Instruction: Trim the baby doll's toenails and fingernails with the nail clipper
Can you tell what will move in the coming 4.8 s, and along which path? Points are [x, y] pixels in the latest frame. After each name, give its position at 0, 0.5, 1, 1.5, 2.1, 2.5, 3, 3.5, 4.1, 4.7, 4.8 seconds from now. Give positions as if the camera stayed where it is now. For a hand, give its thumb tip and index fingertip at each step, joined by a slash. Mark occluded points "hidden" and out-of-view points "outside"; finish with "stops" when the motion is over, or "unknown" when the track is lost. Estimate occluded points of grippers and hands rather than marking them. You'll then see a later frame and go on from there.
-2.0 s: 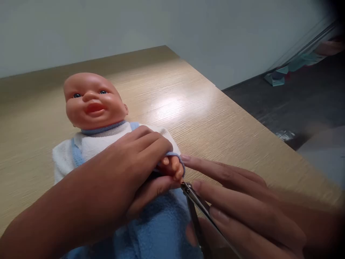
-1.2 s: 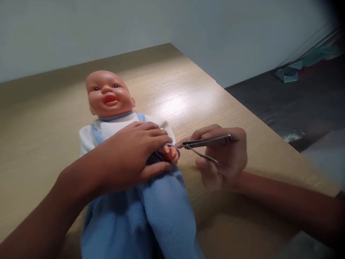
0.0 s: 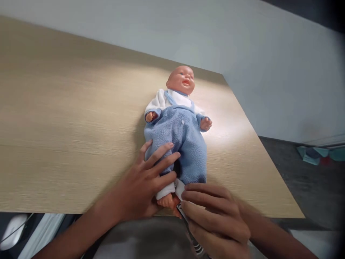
metal nail clipper: [190, 230] [177, 224] [173, 222] [171, 214] [191, 191] [189, 186] [186, 192] [186, 185] [182, 187] [180, 186] [178, 187]
baby doll in blue overalls: [178, 133] [176, 132] [176, 131] [176, 132] [180, 120] [181, 118] stops
left hand: [170, 195]/[175, 176] [171, 197]/[173, 177] [167, 194]/[174, 176] [166, 194]/[174, 177] [175, 178]/[175, 157] [170, 173]/[178, 155] [172, 169]/[176, 153] [172, 171]/[179, 154] [174, 172]/[179, 155] stops
right hand: [180, 230]/[185, 217] [184, 214]/[173, 217] [179, 219]/[171, 218] [174, 223]/[171, 223] [199, 192]/[195, 191] [197, 182]/[195, 186] [192, 183]/[194, 193] [191, 183]/[187, 186] [185, 184]/[179, 179] [183, 187]/[177, 181] [182, 192]/[176, 184]

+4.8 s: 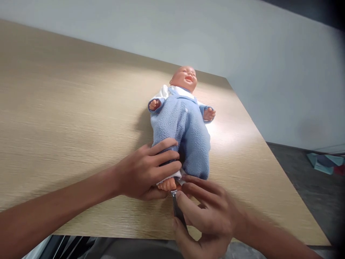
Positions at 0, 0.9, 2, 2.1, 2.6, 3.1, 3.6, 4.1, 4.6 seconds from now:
metal nail clipper: [177, 208] [173, 206] [173, 208] [173, 208] [174, 208] [171, 206] [170, 207] [168, 207] [167, 207]
right hand: [182, 214]/[175, 205] [172, 217]/[167, 212] [179, 215]/[171, 204] [178, 213]/[171, 202] [178, 213]/[171, 202] [173, 218]/[167, 210] [176, 216]/[170, 209] [173, 210]/[166, 208] [170, 209]/[165, 207]

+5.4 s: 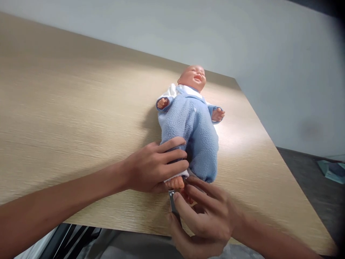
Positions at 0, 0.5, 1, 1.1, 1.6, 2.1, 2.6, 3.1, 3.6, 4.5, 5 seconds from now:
metal nail clipper: [174, 205] [172, 204] [171, 205] [170, 205] [169, 203] [167, 201] [179, 207] [222, 178] [218, 148] [240, 234] [212, 231]
baby doll in blue overalls: [189, 123] [188, 123] [188, 123] [188, 123] [188, 123] [189, 123] [192, 125] [190, 127] [189, 127] [195, 127] [196, 126]
left hand: [183, 184]/[183, 166] [181, 183]/[184, 166] [179, 179]/[185, 166] [178, 179]/[184, 166] [177, 179]/[184, 166] [179, 180]/[184, 166] [181, 184]/[191, 144] [173, 184]/[188, 153] [173, 184]/[189, 153] [192, 201]/[187, 180] [194, 201]/[187, 179]
right hand: [177, 207]/[173, 205] [178, 211]/[169, 216] [177, 212]/[164, 216] [178, 210]/[164, 216] [177, 212]/[169, 217] [178, 215]/[170, 217] [189, 223]/[179, 223] [220, 178]/[227, 170] [211, 155]/[216, 142] [230, 230]/[238, 219] [217, 227]/[215, 228]

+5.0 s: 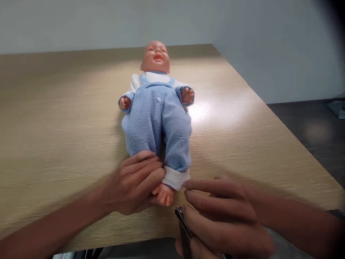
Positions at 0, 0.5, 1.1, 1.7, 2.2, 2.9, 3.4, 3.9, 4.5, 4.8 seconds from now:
metal nail clipper: [184, 230] [172, 229] [170, 229] [171, 225] [175, 231] [173, 231] [176, 232] [189, 173] [179, 197] [184, 212]
right hand: [190, 224]/[188, 225] [181, 217]/[169, 218] [179, 207]/[167, 220] [180, 209]/[170, 213] [163, 229]/[166, 230] [170, 222]/[173, 232] [171, 240]/[173, 223] [187, 184]/[181, 149] [178, 217]/[170, 186] [181, 234]/[183, 207]

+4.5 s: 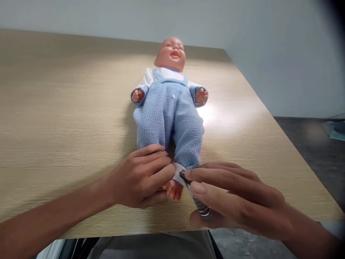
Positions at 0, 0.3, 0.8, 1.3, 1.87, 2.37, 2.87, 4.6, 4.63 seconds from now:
metal nail clipper: [195, 194] [201, 209] [194, 221] [192, 223] [192, 223] [190, 227] [173, 226] [176, 199] [176, 199]
left hand: [176, 199]/[172, 172] [175, 198]/[171, 173] [175, 196]/[171, 173] [174, 195]/[170, 174] [176, 195]/[171, 174] [175, 194]/[170, 173] [175, 191]/[171, 172] [166, 186]/[170, 175] [166, 186]/[170, 175]
right hand: [190, 213]/[190, 182] [196, 230]/[201, 204] [183, 229]/[177, 202] [200, 237]/[178, 200] [200, 214]/[192, 217] [184, 209]/[172, 200] [198, 231]/[169, 202] [169, 220]/[178, 179] [168, 220]/[178, 179]

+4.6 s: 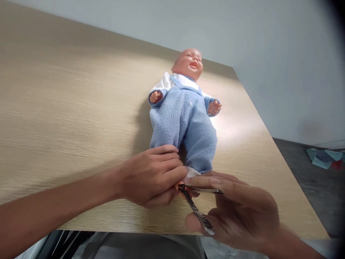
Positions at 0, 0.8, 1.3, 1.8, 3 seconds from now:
metal nail clipper: [198, 201] [194, 196] [191, 193] [195, 177] [171, 59]
baby doll in blue overalls: [183, 117] [182, 118] [183, 118] [183, 118] [188, 108]
left hand: [179, 188]/[181, 178] [178, 188]/[179, 176] [177, 188]/[175, 178] [177, 189]/[178, 176] [165, 100]/[167, 100]

